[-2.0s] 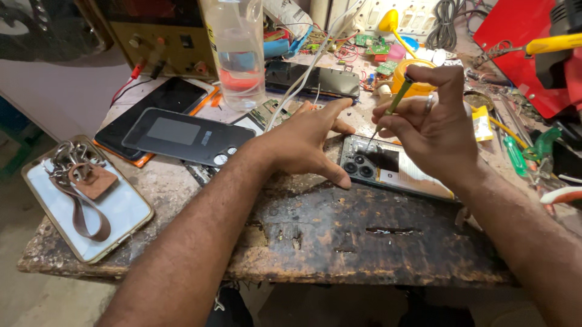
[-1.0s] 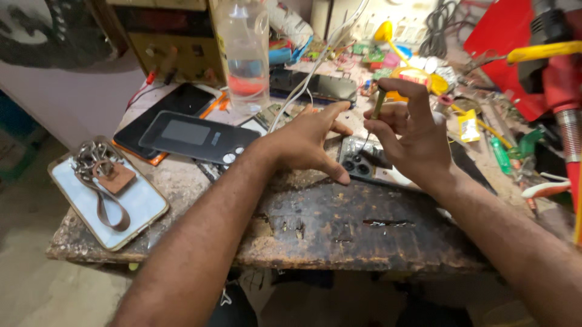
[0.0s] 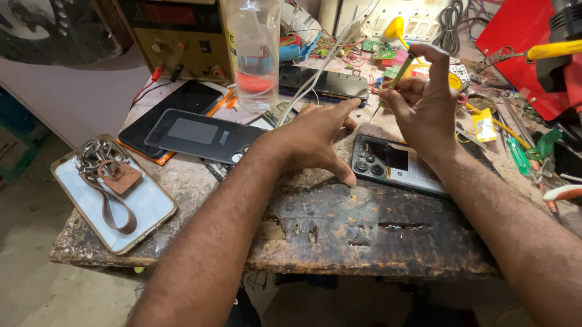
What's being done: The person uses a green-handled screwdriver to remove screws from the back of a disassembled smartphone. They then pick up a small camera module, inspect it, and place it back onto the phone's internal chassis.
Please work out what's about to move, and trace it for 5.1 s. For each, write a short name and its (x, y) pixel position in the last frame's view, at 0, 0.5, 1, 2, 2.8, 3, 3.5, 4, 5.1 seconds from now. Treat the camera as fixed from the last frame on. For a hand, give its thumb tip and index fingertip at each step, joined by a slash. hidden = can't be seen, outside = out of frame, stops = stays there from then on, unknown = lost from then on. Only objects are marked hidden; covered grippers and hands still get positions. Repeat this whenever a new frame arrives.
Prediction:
green-handled screwdriver: (395, 84) (390, 91) (385, 95) (386, 95) (372, 106) (371, 110) (370, 109) (369, 109) (362, 111)
right hand: (384, 90)/(411, 53) (381, 97)/(411, 55) (376, 100)/(402, 62) (374, 102)/(404, 59) (365, 99)/(389, 69) (370, 99)/(399, 75) (366, 102)/(393, 78) (368, 104)/(390, 77) (355, 120)/(375, 83)

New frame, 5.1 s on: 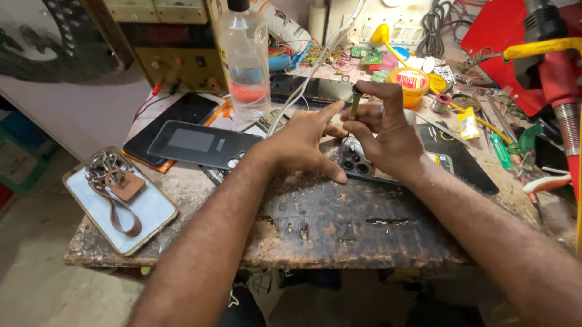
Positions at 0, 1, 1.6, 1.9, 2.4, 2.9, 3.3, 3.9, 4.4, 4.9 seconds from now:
green-handled screwdriver: (353, 114) (385, 76) (377, 80) (382, 77) (378, 80) (367, 97) (367, 99) (367, 100) (363, 102) (361, 104)
left hand: (340, 182)/(344, 102) (341, 180)/(346, 102) (332, 119)/(338, 97) (327, 117)/(336, 86) (337, 134)/(336, 114) (331, 131)/(333, 121) (332, 131)/(333, 122) (332, 130)/(333, 121) (323, 125)/(336, 119) (328, 136)/(343, 113)
right hand: (346, 123)/(363, 87) (378, 84)/(402, 47) (368, 86)/(392, 51) (374, 83)/(400, 47) (370, 89)/(402, 45) (361, 108)/(380, 61) (361, 110)/(379, 64) (361, 111)/(379, 64) (359, 114)/(375, 66) (354, 115)/(372, 67)

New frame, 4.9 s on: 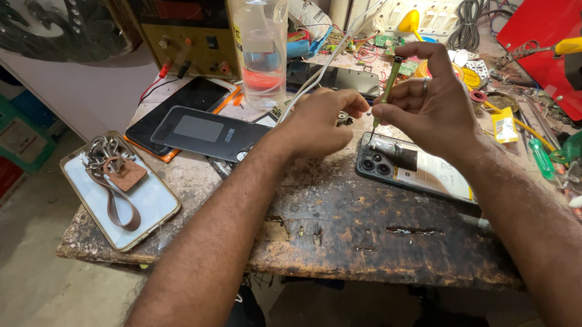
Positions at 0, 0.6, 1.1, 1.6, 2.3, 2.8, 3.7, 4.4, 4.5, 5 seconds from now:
green-handled screwdriver: (384, 98) (387, 111) (383, 116) (377, 112) (373, 113) (437, 57) (413, 77) (408, 81) (408, 80) (403, 84)
left hand: (344, 132)/(362, 108) (355, 182)/(364, 98) (354, 184)/(362, 103) (353, 183)/(362, 104) (356, 183)/(361, 103) (356, 183)/(365, 104) (334, 106)/(350, 76) (373, 137)/(370, 129) (373, 136)/(369, 130) (370, 137)/(360, 134)
right hand: (375, 110)/(398, 58) (388, 86)/(410, 84) (382, 100)/(410, 80) (368, 117)/(395, 81) (367, 132)/(389, 83) (410, 82)/(458, 34) (404, 82)/(442, 51) (402, 88)/(448, 52) (401, 88)/(447, 52) (392, 94)/(443, 56)

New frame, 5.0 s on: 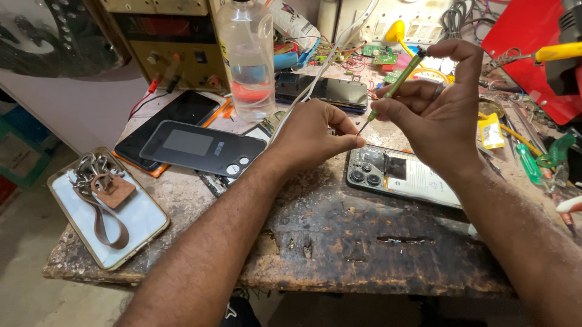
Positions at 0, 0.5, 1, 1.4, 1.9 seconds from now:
green-handled screwdriver: (391, 93) (387, 94) (379, 103) (372, 114) (364, 121)
left hand: (361, 145)/(351, 142) (360, 147)/(349, 144) (367, 152)/(355, 136) (342, 132)/(347, 125) (333, 187)/(348, 136)
right hand: (381, 102)/(428, 65) (376, 105)/(425, 68) (371, 116)/(411, 72) (367, 131)/(394, 79) (360, 138)/(382, 89)

